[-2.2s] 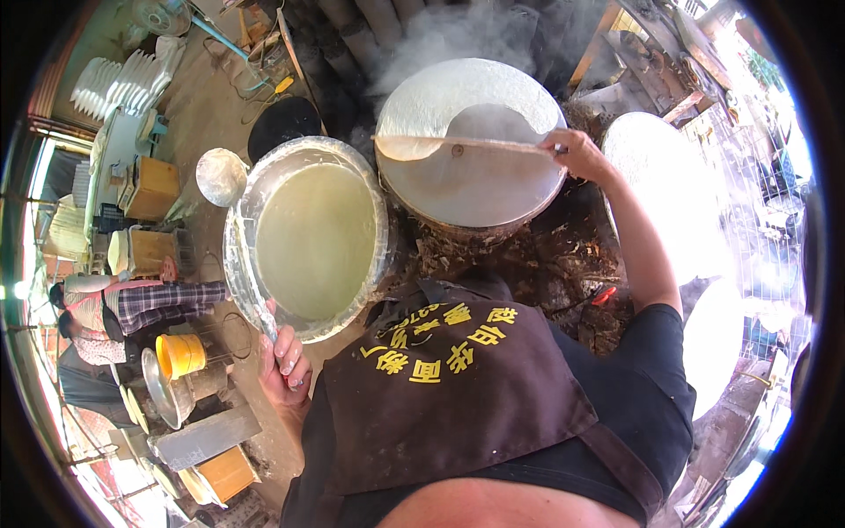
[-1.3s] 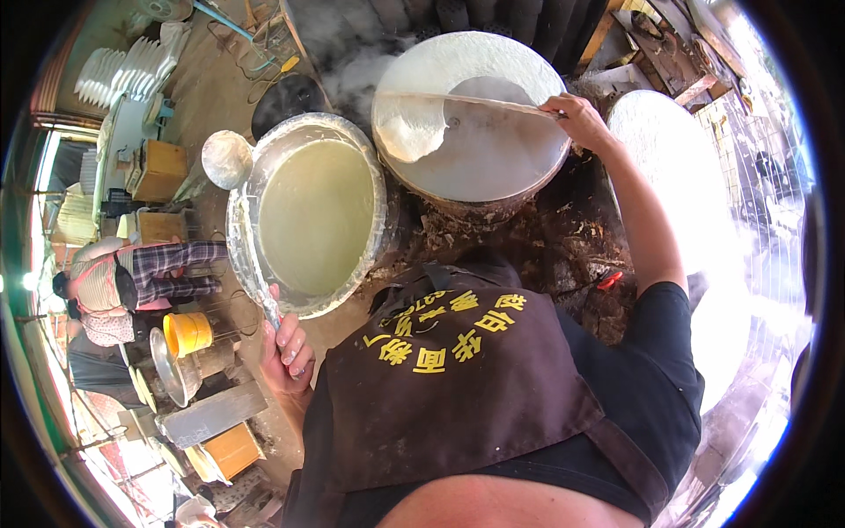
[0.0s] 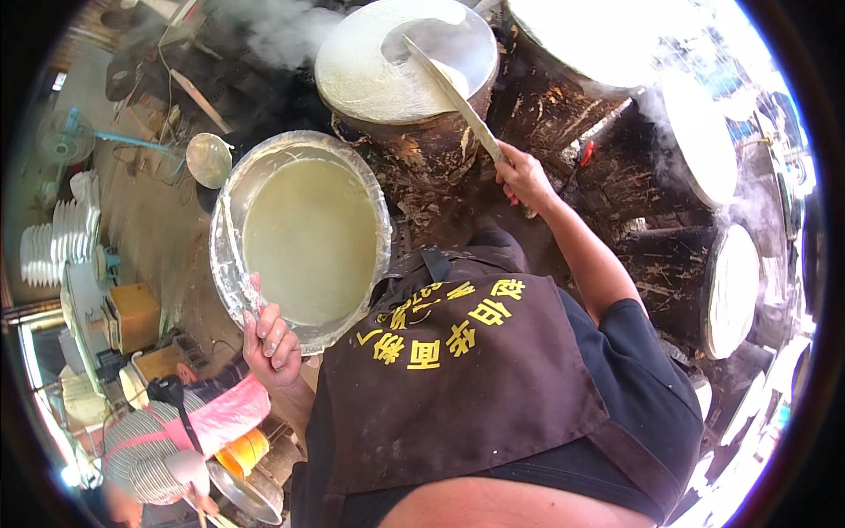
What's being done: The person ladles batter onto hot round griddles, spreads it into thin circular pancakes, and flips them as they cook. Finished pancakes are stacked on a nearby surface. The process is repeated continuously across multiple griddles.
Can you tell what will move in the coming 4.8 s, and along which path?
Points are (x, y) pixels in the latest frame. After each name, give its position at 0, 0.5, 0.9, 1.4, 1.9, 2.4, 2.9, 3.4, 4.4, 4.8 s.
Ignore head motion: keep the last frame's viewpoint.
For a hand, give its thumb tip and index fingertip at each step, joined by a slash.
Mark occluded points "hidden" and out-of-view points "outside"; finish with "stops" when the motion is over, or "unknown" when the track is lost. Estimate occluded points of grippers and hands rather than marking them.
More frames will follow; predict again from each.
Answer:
metal ladle: (224, 218) (252, 203) (265, 196) (278, 165) (281, 145) (295, 127) (300, 125) (306, 134) (353, 105) (389, 80)
long wooden spreading stick: (462, 108) (460, 82) (456, 61) (442, 11) (467, 18) (432, 26) (436, 36) (449, 19) (481, 84) (461, 123)
left hand: (244, 315)/(258, 279) (264, 307)/(279, 270) (280, 301)/(295, 263) (282, 288)/(303, 247) (295, 277)/(312, 237) (299, 264)/(321, 223) (304, 267)/(327, 224) (330, 283)/(340, 236) (338, 171)/(352, 156) (408, 128)/(402, 124)
right hand: (498, 165)/(490, 143) (510, 133)/(501, 114) (511, 106)/(501, 90) (484, 46)/(476, 39) (502, 74)/(494, 52) (476, 73)/(456, 53) (482, 76)/(460, 60) (483, 66)/(465, 53) (521, 131)/(507, 108) (482, 185)/(480, 156)

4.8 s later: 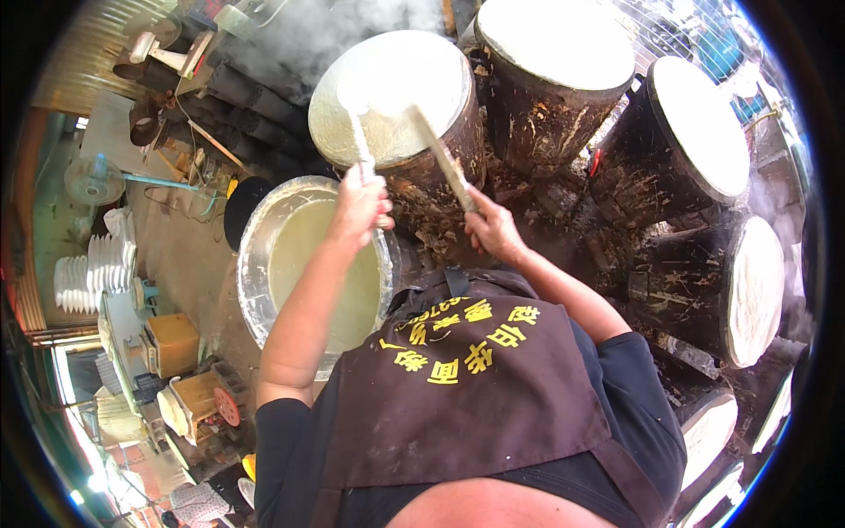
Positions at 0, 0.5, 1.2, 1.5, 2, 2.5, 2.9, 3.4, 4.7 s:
metal ladle: (359, 135) (298, 145) (340, 286) (355, 275) (369, 302) (243, 302) (247, 319) (313, 266) (626, 257)
long wooden spreading stick: (442, 158) (445, 133) (384, 187) (409, 212) (425, 286) (364, 244) (348, 305) (416, 269) (549, 280)
large round thin pancake: (755, 290) (755, 290) (755, 290) (755, 290) (755, 290) (755, 290) (755, 290) (755, 290) (759, 308)
left hand: (382, 176)/(378, 173) (292, 230)/(318, 199) (352, 334)/(338, 316) (355, 333)/(346, 310) (374, 337)/(380, 329) (269, 388)/(280, 352) (284, 376)/(272, 351) (308, 341)/(310, 318) (564, 266)/(580, 273)
right hand: (469, 217)/(466, 188) (493, 206)/(483, 177) (451, 245)/(435, 214) (470, 296)/(460, 262) (490, 329)/(472, 303) (484, 312)/(458, 280) (440, 332)/(408, 306) (464, 301)/(446, 272) (716, 347)/(728, 332)

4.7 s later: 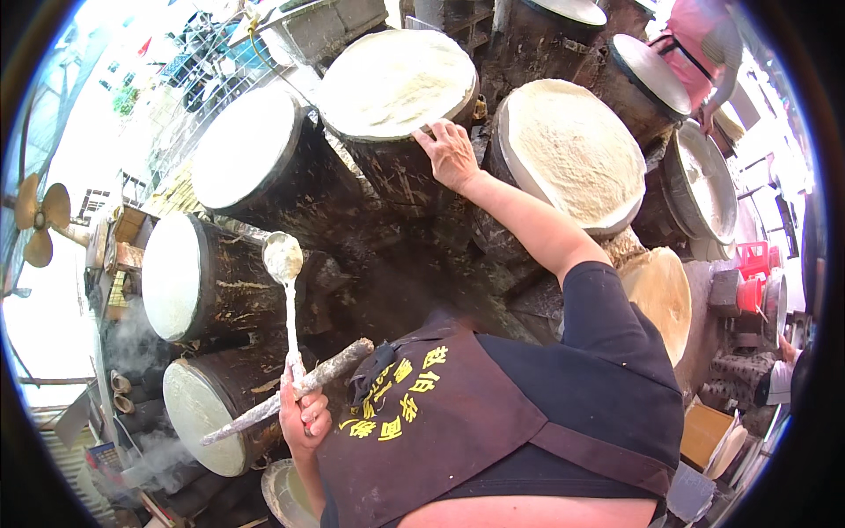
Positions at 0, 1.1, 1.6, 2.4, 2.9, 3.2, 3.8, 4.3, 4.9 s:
metal ladle: (291, 310) (261, 283) (326, 279) (397, 246) (400, 227) (376, 212) (404, 206) (448, 207) (472, 199)
long wooden spreading stick: (288, 393) (244, 376) (276, 347) (341, 331) (323, 297) (300, 282) (319, 284) (366, 282) (369, 248)
large round thin pancake: (396, 83) (389, 202) (562, 313) (643, 315) (661, 326) (661, 326) (661, 326) hidden hidden
large round thin pancake: (574, 152) (574, 152) (574, 152) (574, 152) (574, 152) (583, 148) (703, 200) (637, 310) (652, 322)
left hand: (280, 379)/(292, 362) (254, 355)/(259, 332) (278, 336)/(297, 322) (318, 309)/(352, 329) (329, 289)/(346, 265) (303, 270)/(324, 253) (324, 266)/(348, 246) (356, 252)/(390, 260) (390, 234)/(410, 219)
right hand: (430, 150)/(414, 135) (469, 189)/(477, 188) (607, 312)/(605, 315) (656, 366)/(659, 367) (552, 233)/(570, 212) (544, 160)/(542, 153) (741, 243)/(750, 242) (642, 371)/(649, 374) (515, 274)/(531, 241)

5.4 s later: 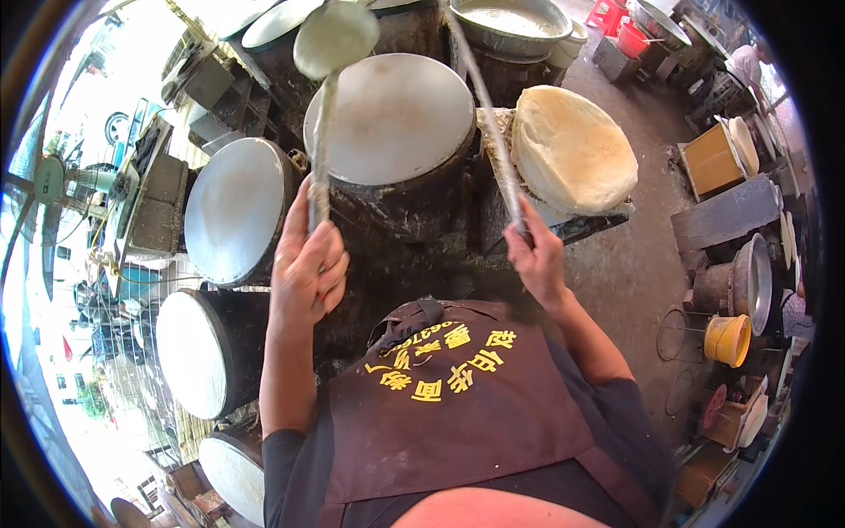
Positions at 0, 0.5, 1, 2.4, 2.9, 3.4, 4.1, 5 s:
metal ladle: (325, 119) (412, 92) (309, 32) (109, 240) (121, 232) (140, 233) (152, 228) (160, 238)
long wooden spreading stick: (486, 119) (468, 116) (463, 126) (436, 98) (421, 80) (388, 101) (384, 75) (369, 117)
left hand: (324, 222)/(318, 182) (405, 142)/(398, 127) (305, 94)/(297, 78) (171, 345)/(169, 304) (176, 342)/(178, 301) (190, 343)/(193, 304) (227, 354)/(228, 316) (248, 365)/(242, 320)
right hand: (506, 232)/(515, 196) (508, 194)/(503, 161) (487, 195)/(489, 163) (440, 128)/(432, 110) (442, 120)/(436, 100) (433, 127)/(419, 106) (438, 102)/(424, 90) (432, 106)/(420, 102)

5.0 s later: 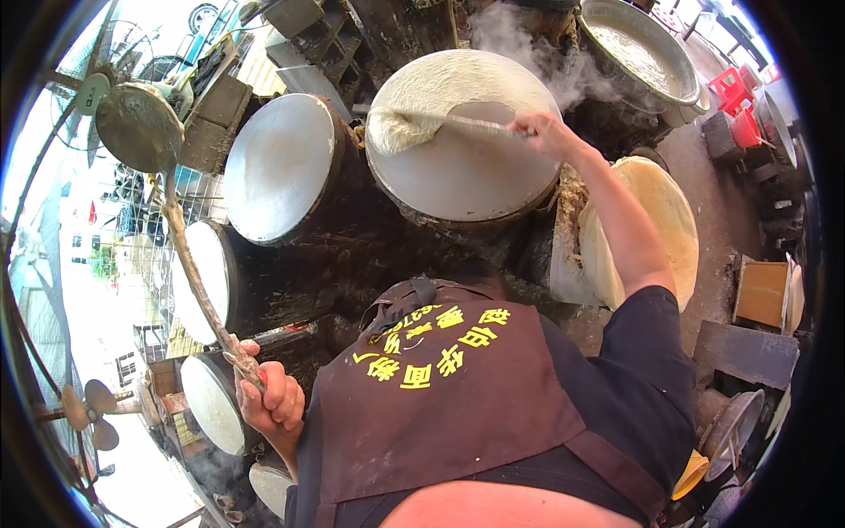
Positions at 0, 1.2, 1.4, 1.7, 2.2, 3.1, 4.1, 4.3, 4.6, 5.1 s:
metal ladle: (178, 238) (216, 230) (194, 237) (186, 247) (214, 243) (288, 193) (327, 196) (335, 197) (354, 199) (362, 219)
long wooden spreading stick: (456, 123) (523, 149) (392, 187) (447, 208) (439, 221) (535, 170) (538, 137) (535, 135) (546, 136) (489, 155)
left hand: (240, 383)/(245, 338) (248, 383)/(267, 338) (230, 379)/(242, 331) (218, 380)/(227, 331) (220, 367)/(242, 323) (267, 364)/(295, 313) (287, 362)/(319, 318) (288, 348)/(323, 309) (300, 345)/(334, 309) (308, 372)/(340, 330)
right hand: (528, 140)/(517, 129) (560, 254)/(559, 223) (430, 259)/(432, 228) (466, 278)/(470, 247) (478, 287)/(483, 259) (548, 214)/(552, 189) (551, 179)/(550, 150) (540, 184)/(540, 157) (538, 200)/(538, 168) (513, 210)/(508, 177)

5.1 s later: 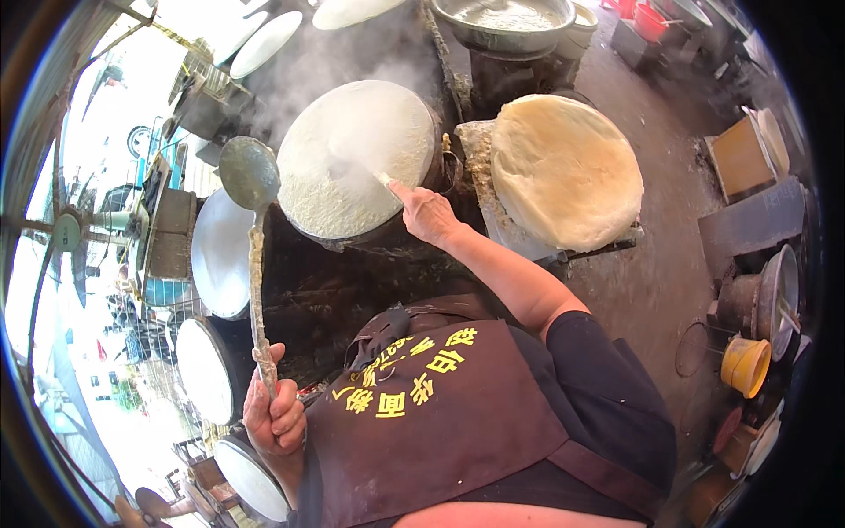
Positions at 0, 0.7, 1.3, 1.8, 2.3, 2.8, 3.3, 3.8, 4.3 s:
metal ladle: (256, 257) (279, 280) (297, 217) (329, 260) (304, 307) (346, 339) (299, 332) (303, 429) outside
long wooden spreading stick: (370, 168) (377, 159) (399, 219) (367, 257) (355, 282) (499, 287) (369, 260) (329, 296) (322, 437)
left hand: (252, 385)/(275, 349) (279, 376)/(299, 348) (311, 267)/(310, 250) (364, 269)/(369, 273) (274, 376)/(299, 351) (313, 391)/(328, 378) (307, 409)/(311, 391) (351, 470)/(340, 453) outside
right hand: (413, 204)/(395, 178) (425, 176)/(400, 161) (438, 261)/(429, 230) (413, 307)/(407, 279) (417, 325)/(402, 303) (511, 369)/(520, 343) (454, 295)/(429, 274) (420, 308)/(389, 297) (388, 414)/(360, 413)

